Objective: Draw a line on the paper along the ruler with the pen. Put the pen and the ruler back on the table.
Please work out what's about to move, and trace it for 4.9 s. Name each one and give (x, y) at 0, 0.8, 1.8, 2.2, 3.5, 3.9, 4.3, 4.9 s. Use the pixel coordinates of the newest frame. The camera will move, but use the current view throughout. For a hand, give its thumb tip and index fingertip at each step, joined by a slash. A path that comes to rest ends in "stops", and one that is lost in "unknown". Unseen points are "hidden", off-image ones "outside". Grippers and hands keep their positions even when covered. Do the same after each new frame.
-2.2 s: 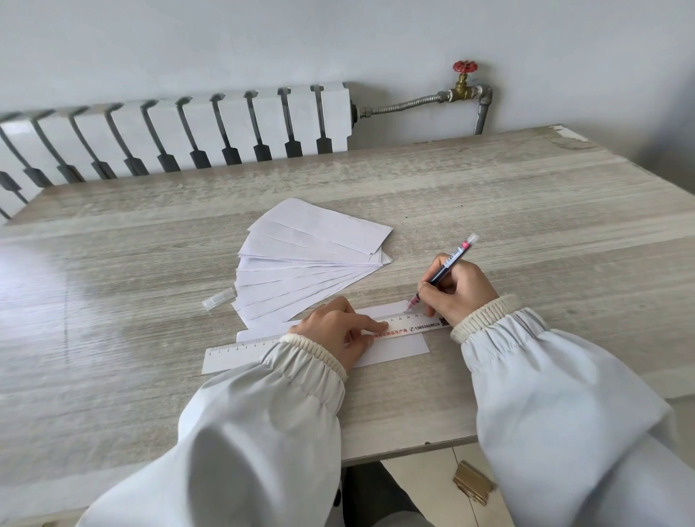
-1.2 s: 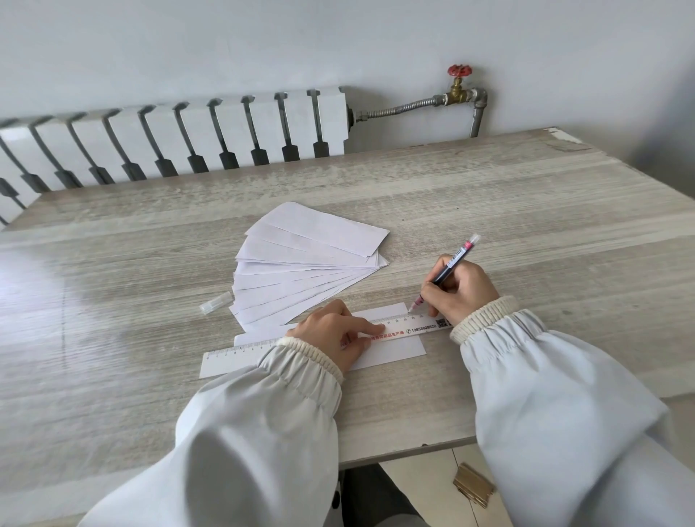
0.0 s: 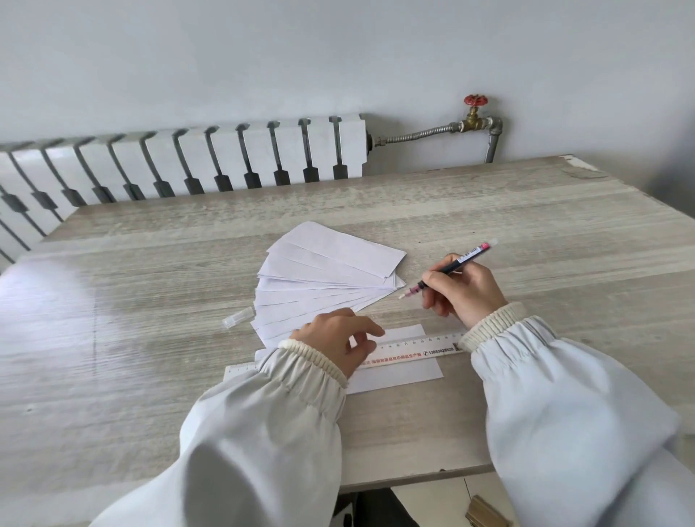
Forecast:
black and pink pen: (447, 269) (352, 257) (370, 249) (363, 253) (344, 214) (345, 185) (344, 201) (345, 214)
clear pen cap: (238, 317) (242, 315) (306, 269) (308, 270) (296, 217) (314, 187) (317, 201) (319, 216)
left hand: (375, 332)/(388, 324) (247, 313)/(244, 304) (315, 271)/(312, 263) (321, 275)/(317, 265) (304, 222)/(307, 211) (311, 191)/(316, 183) (311, 205)/(318, 199) (310, 215)/(318, 211)
right hand: (423, 272)/(432, 280) (331, 254)/(334, 261) (350, 246)/(352, 251) (342, 252)/(342, 259) (360, 208)/(358, 208) (360, 181)/(358, 181) (357, 199)/(354, 199) (359, 212)/(356, 210)

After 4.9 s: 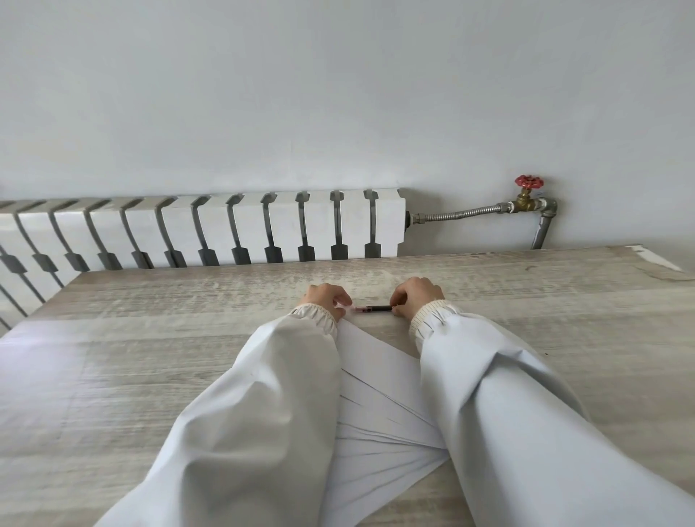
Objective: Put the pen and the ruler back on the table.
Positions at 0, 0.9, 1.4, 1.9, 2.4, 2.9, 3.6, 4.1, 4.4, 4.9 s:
white ruler: outside outside outside outside outside outside (358, 397) (352, 298) (354, 286) (352, 288)
left hand: (338, 310)/(347, 303) (355, 410)/(364, 396) outside outside outside outside/(350, 504) (325, 377)/(333, 338) (316, 302)/(324, 284) (319, 297)/(328, 282) (320, 302)/(327, 294)
right hand: (396, 308)/(391, 304) (389, 408)/(379, 398) outside outside outside outside/(382, 526) (392, 369)/(385, 329) (375, 298)/(374, 281) (382, 292)/(379, 283) (378, 296)/(374, 292)

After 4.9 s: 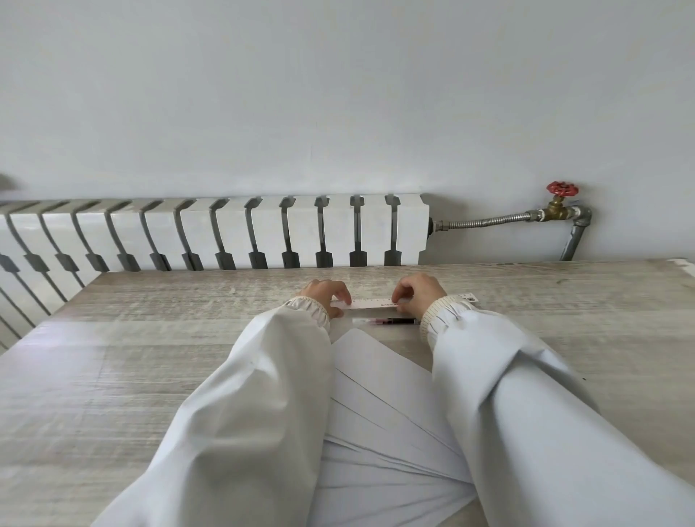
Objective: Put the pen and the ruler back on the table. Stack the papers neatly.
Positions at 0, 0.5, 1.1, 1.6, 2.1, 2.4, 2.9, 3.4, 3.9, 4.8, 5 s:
white ruler: (377, 303) (375, 311) (394, 372) stops
bunch of white paper strips: (388, 398) (388, 398) (388, 398) (388, 398) (388, 398) (380, 392) (384, 401) (386, 405) (380, 371) (325, 404) (291, 388)
left hand: (338, 312)/(345, 303) (340, 316)/(347, 309) (335, 306)/(348, 306) (333, 355)/(343, 355) (306, 424)/(309, 405) (316, 422)/(310, 398) (314, 419)/(308, 395) (314, 413)/(280, 378) (306, 393)/(286, 372) (296, 395)/(315, 398) (277, 391)/(290, 388)
right hand: (400, 307)/(395, 302) (405, 308)/(394, 308) (421, 298)/(397, 301) (418, 351)/(400, 349) (388, 464)/(391, 394) (414, 411)/(431, 371) (410, 430)/(434, 370) (423, 412)/(420, 361) (426, 407)/(417, 366) (343, 388)/(329, 363) (391, 432)/(376, 397)

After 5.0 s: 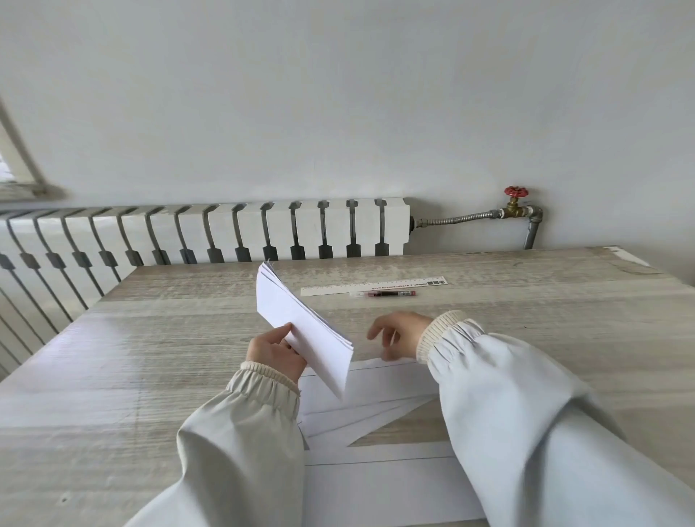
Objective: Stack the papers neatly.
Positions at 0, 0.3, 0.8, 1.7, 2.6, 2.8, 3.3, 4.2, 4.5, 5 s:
bunch of white paper strips: (305, 329) (302, 329) (303, 330) (304, 332) (331, 341) (313, 333) (318, 336) (333, 316) (356, 322) (359, 348)
bunch of white paper strips: (366, 398) (366, 398) (365, 390) (367, 391) (340, 292) (326, 297) (327, 312) hidden hidden hidden
left hand: (296, 328)/(306, 323) (297, 327)/(305, 318) (300, 327)/(306, 318) (300, 327)/(305, 317) (317, 334)/(322, 325) (312, 331)/(312, 324) (309, 327)/(311, 320) (314, 312)/(323, 302) (311, 329)/(303, 314) (294, 359)/(293, 331)
right hand: (378, 354)/(367, 336) (396, 393)/(382, 348) (398, 397)/(387, 357) (398, 392)/(386, 359) (347, 318)/(346, 302) (346, 316)/(337, 301) (344, 337)/(323, 321) (367, 347)/(363, 325) (410, 333)/(405, 317) (413, 359)/(407, 332)

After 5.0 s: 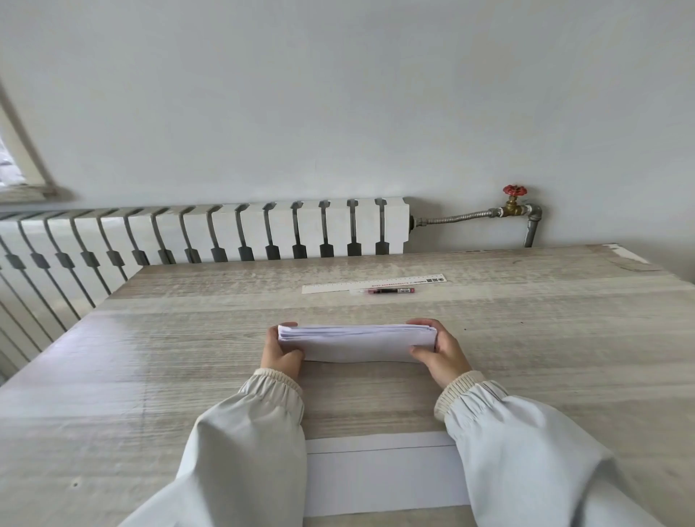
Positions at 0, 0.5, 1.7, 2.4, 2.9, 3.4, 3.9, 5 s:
bunch of white paper strips: (357, 342) (360, 340) (365, 306) (368, 314) stops
white paper strip with a ruled line: (386, 473) (386, 473) (386, 473) (386, 473) (386, 473) (386, 473) (386, 464) (371, 351)
left hand: (295, 354)/(294, 327) (303, 351)/(302, 330) (322, 309)/(307, 301) (326, 317)/(319, 314) (315, 314)/(315, 311) (344, 398)/(342, 383) (350, 458)/(349, 422) (322, 339)/(308, 332)
right hand: (411, 353)/(405, 326) (414, 348)/(413, 333) (411, 308)/(421, 297) (416, 312)/(419, 310) (421, 309)/(410, 309) (404, 406)/(399, 396) (410, 465)/(401, 426) (432, 334)/(434, 332)

